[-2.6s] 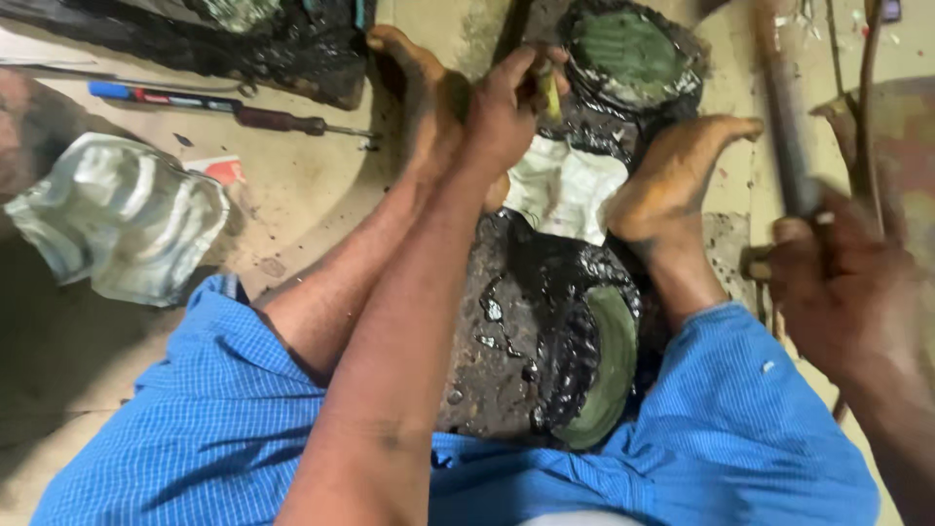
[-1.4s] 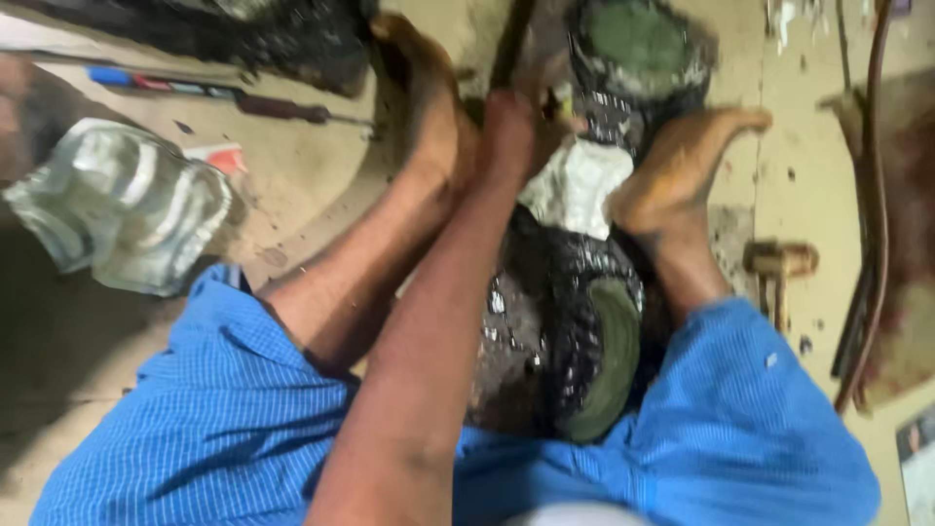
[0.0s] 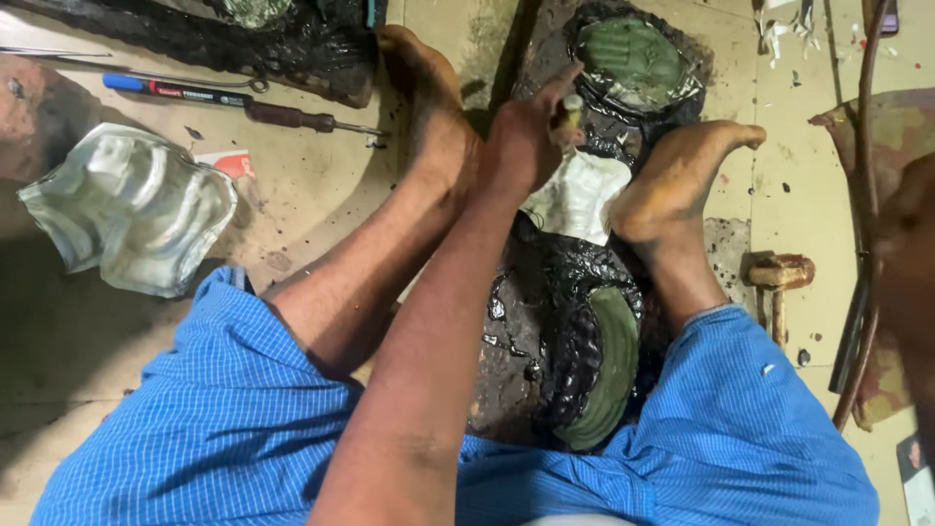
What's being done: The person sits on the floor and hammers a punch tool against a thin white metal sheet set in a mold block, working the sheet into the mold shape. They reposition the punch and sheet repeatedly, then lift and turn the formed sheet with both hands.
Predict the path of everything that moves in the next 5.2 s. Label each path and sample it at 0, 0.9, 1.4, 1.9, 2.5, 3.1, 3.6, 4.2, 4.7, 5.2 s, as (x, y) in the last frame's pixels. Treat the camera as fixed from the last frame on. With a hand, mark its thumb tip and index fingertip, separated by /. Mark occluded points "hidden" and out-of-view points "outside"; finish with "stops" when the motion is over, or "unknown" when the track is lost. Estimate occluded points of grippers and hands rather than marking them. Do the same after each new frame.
small hammer with dark handle: hidden (669, 132) (665, 132) (662, 132) (683, 120) (726, 165) (768, 209) (689, 231) (692, 188) (675, 163)
short yellowish punch: (570, 114) (561, 121) (557, 110) (562, 110) (570, 111) (578, 110) (531, 129) (508, 144) (505, 143) (520, 122)
left hand: (574, 134)/(573, 61) (566, 127)/(548, 45) (568, 129)/(562, 68) (562, 123)/(549, 46) (564, 125)/(572, 63) (571, 116)/(587, 63) (532, 145)/(551, 95) (499, 154)/(524, 99) (492, 144)/(532, 104) (513, 144)/(537, 124)
right hand: (663, 142)/(694, 110) (711, 135)/(787, 83) (698, 149)/(740, 116) (710, 148)/(781, 110) (690, 155)/(739, 128) (656, 125)/(680, 100) (748, 303)/(759, 272) (696, 323)/(713, 282) (703, 298)/(724, 244) (687, 267)/(708, 212)

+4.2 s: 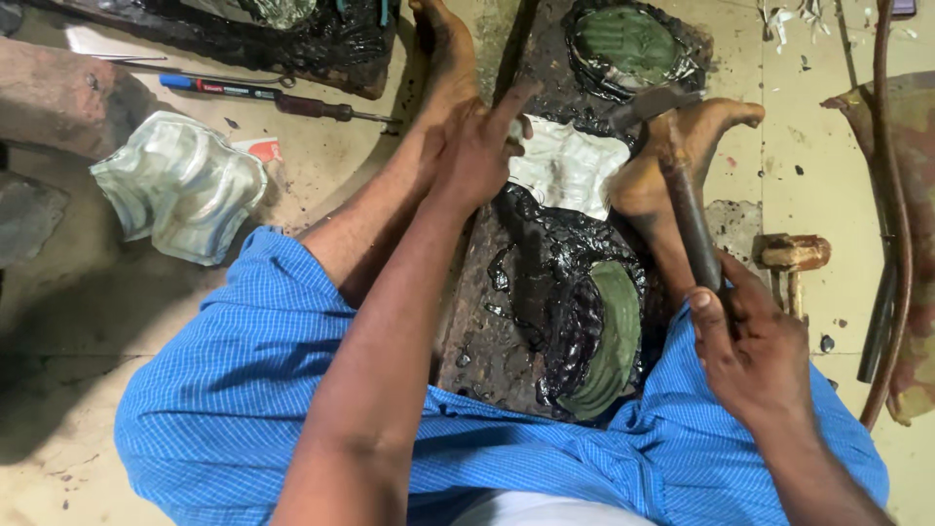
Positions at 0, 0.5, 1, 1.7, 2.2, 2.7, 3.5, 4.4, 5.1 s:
small hammer with dark handle: (687, 205) (683, 158) (665, 134) (676, 142) (830, 182) (796, 165) (743, 137) (619, 149) (615, 176)
short yellowish punch: (514, 133) (512, 132) (525, 113) (526, 117) (532, 128) (531, 143) (503, 112) (520, 118) (514, 131)
left hand: (506, 143)/(528, 90) (500, 134)/(536, 95) (520, 134)/(541, 113) (511, 142)/(524, 100) (515, 143)/(538, 114) (503, 156)/(534, 140) (494, 128)/(511, 118) (514, 133)/(522, 100) (516, 136)/(519, 116)
right hand: (696, 292)/(714, 254) (696, 262)/(717, 211) (680, 233)/(700, 180) (692, 245)/(695, 238) (722, 249)/(723, 244) (658, 251)/(671, 243) (745, 258)/(754, 239) (679, 224)/(682, 213) (656, 245)/(662, 221)

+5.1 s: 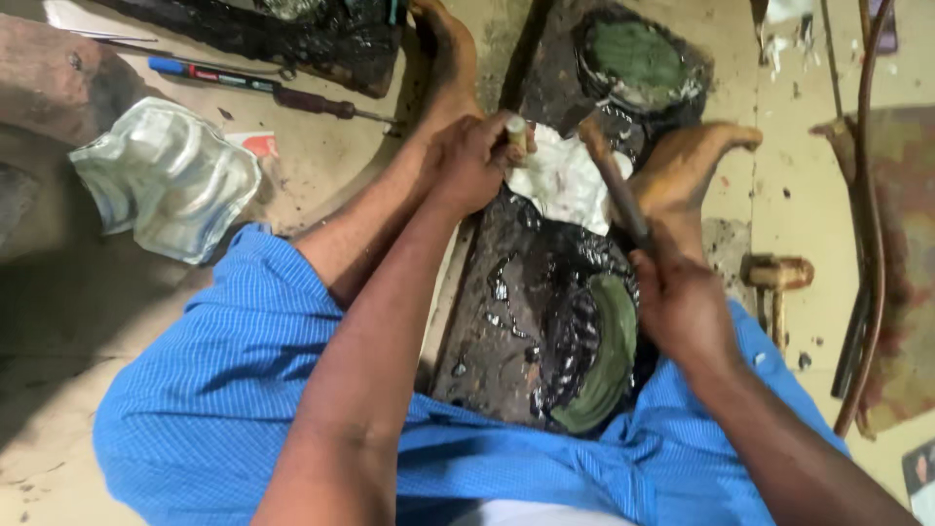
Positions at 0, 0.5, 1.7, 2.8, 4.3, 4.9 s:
small hammer with dark handle: (617, 190) (666, 310) (720, 230) (645, 207) hidden (694, 173)
short yellowish punch: (516, 137) (542, 174) (522, 148) (543, 173) (558, 164) (572, 163)
left hand: (517, 143)/(522, 123) (550, 198)/(553, 189) (503, 163)/(527, 135) (525, 178)/(543, 156) (563, 172)/(556, 157) (560, 182)/(568, 159)
right hand: (654, 260)/(661, 237) (672, 387)/(684, 358) (731, 332)/(747, 290) (664, 281)/(671, 267) (753, 249)/(779, 186) (740, 267)/(749, 215)

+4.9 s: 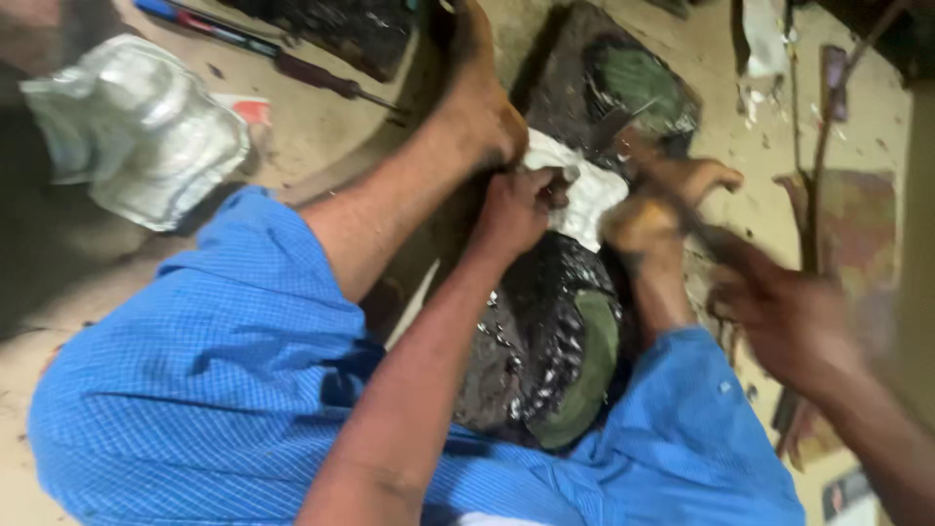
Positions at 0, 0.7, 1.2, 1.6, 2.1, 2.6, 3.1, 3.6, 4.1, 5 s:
small hammer with dark handle: (679, 205) (710, 224) (750, 172) (760, 225) (654, 219) (641, 236) (651, 207) (843, 188) (771, 198) (655, 196)
short yellowish punch: (564, 180) (546, 178) (557, 195) (534, 169) (550, 191) (554, 190) (550, 175) (558, 191) (547, 175) (560, 184)
left hand: (550, 197)/(561, 176) (556, 187)/(548, 161) (556, 198)/(560, 175) (539, 188)/(535, 165) (549, 190)/(555, 167) (553, 189)/(560, 160) (558, 179)/(555, 155) (548, 198)/(561, 165) (567, 186)/(557, 164) (562, 187)/(563, 165)
right hand: (714, 298)/(725, 250) (752, 325)/(767, 290) (724, 298)/(738, 262) (738, 304)/(766, 261) (702, 296)/(708, 251) (713, 287)/(716, 255) (722, 296)/(734, 272) (761, 290)/(766, 297) (770, 302)/(793, 274) (716, 225)/(726, 191)

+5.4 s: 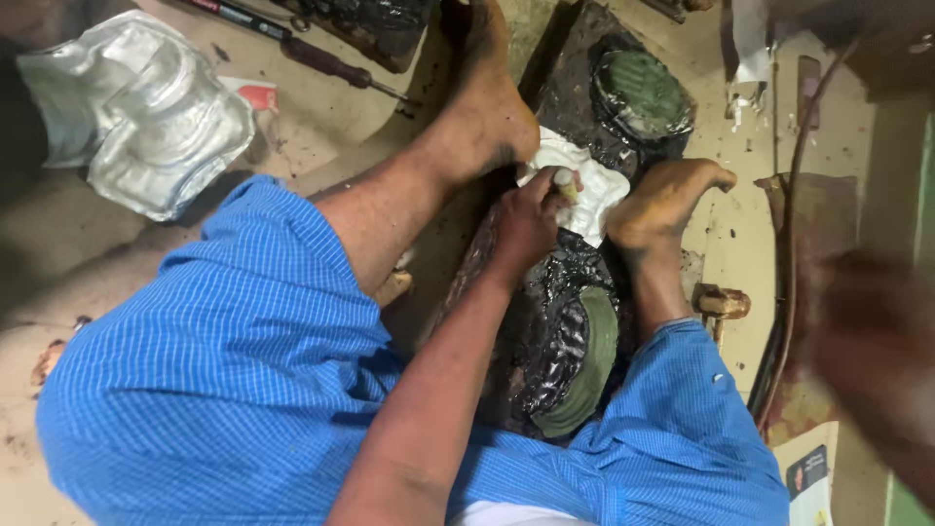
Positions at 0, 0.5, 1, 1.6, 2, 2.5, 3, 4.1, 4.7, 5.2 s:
small hammer with dark handle: (644, 231) (633, 269) (719, 328) (627, 330) (703, 298) (689, 298) (689, 298) (688, 292) (622, 302) (628, 264)
short yellowish punch: (567, 186) (661, 195) hidden hidden hidden hidden hidden (538, 231) (582, 179) (596, 187)
thin white embossed metal sheet: (580, 183) (580, 183) (580, 183) (580, 183) (580, 183) (571, 194) (583, 189) (643, 210) stops
left hand: (570, 189)/(575, 175) (556, 196)/(573, 179) (539, 144)/(553, 131) (601, 95)/(605, 52) (573, 144)/(586, 77) (524, 233)/(524, 175) (528, 229)/(531, 169) (483, 236)/(495, 230) (564, 193)/(571, 164) (565, 201)/(574, 183)
right hand: (664, 227)/(673, 204) (691, 321)/(703, 303) (717, 399)/(700, 388) (638, 378)/(635, 364) (606, 206)/(679, 187) (711, 114)/(724, 101) unknown

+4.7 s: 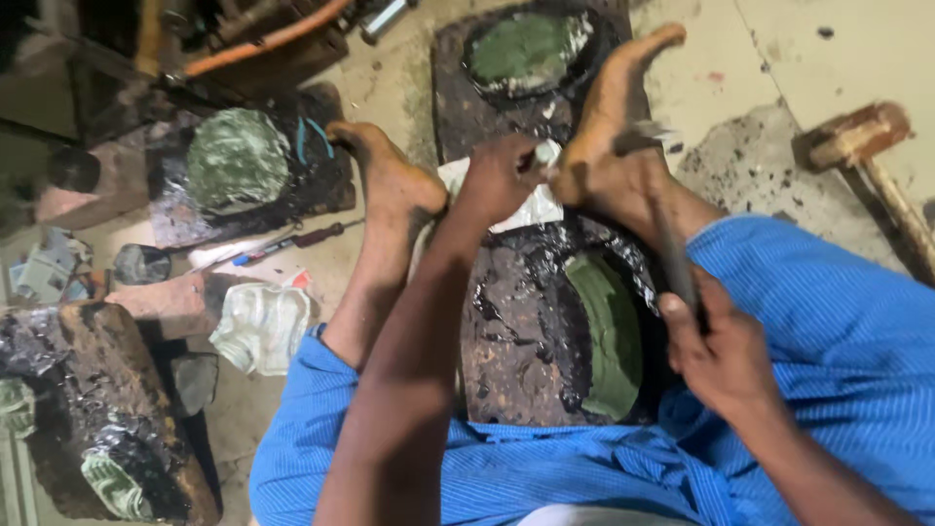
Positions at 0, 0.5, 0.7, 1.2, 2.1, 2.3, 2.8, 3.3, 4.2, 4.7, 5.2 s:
small hammer with dark handle: (668, 234) (619, 205) (771, 209) (637, 206) (706, 215) (626, 221) (623, 221) (619, 221) (716, 208) (732, 254) (658, 207)
short yellowish punch: (538, 158) (549, 157) (552, 159) (537, 158) (550, 167) (548, 167) (551, 168) (554, 175) (488, 126) (552, 171) (516, 159)
left hand: (551, 170)/(541, 142) (552, 178)/(549, 157) (550, 180)/(548, 155) (538, 173)/(534, 151) (550, 182)/(544, 169) (545, 184)/(549, 169) (551, 181)/(548, 170) (542, 183)/(546, 177) (508, 144)/(505, 132) (543, 190)/(548, 168) (534, 169)/(519, 146)
right hand: (670, 296)/(677, 265) (656, 279)/(664, 237) (703, 272)/(709, 237) (668, 285)/(681, 251) (719, 282)/(714, 258) (675, 300)/(679, 277) (769, 285)/(743, 273) (694, 293)/(683, 288) (704, 309)/(713, 271) (687, 287)/(704, 247) (679, 284)/(690, 248)

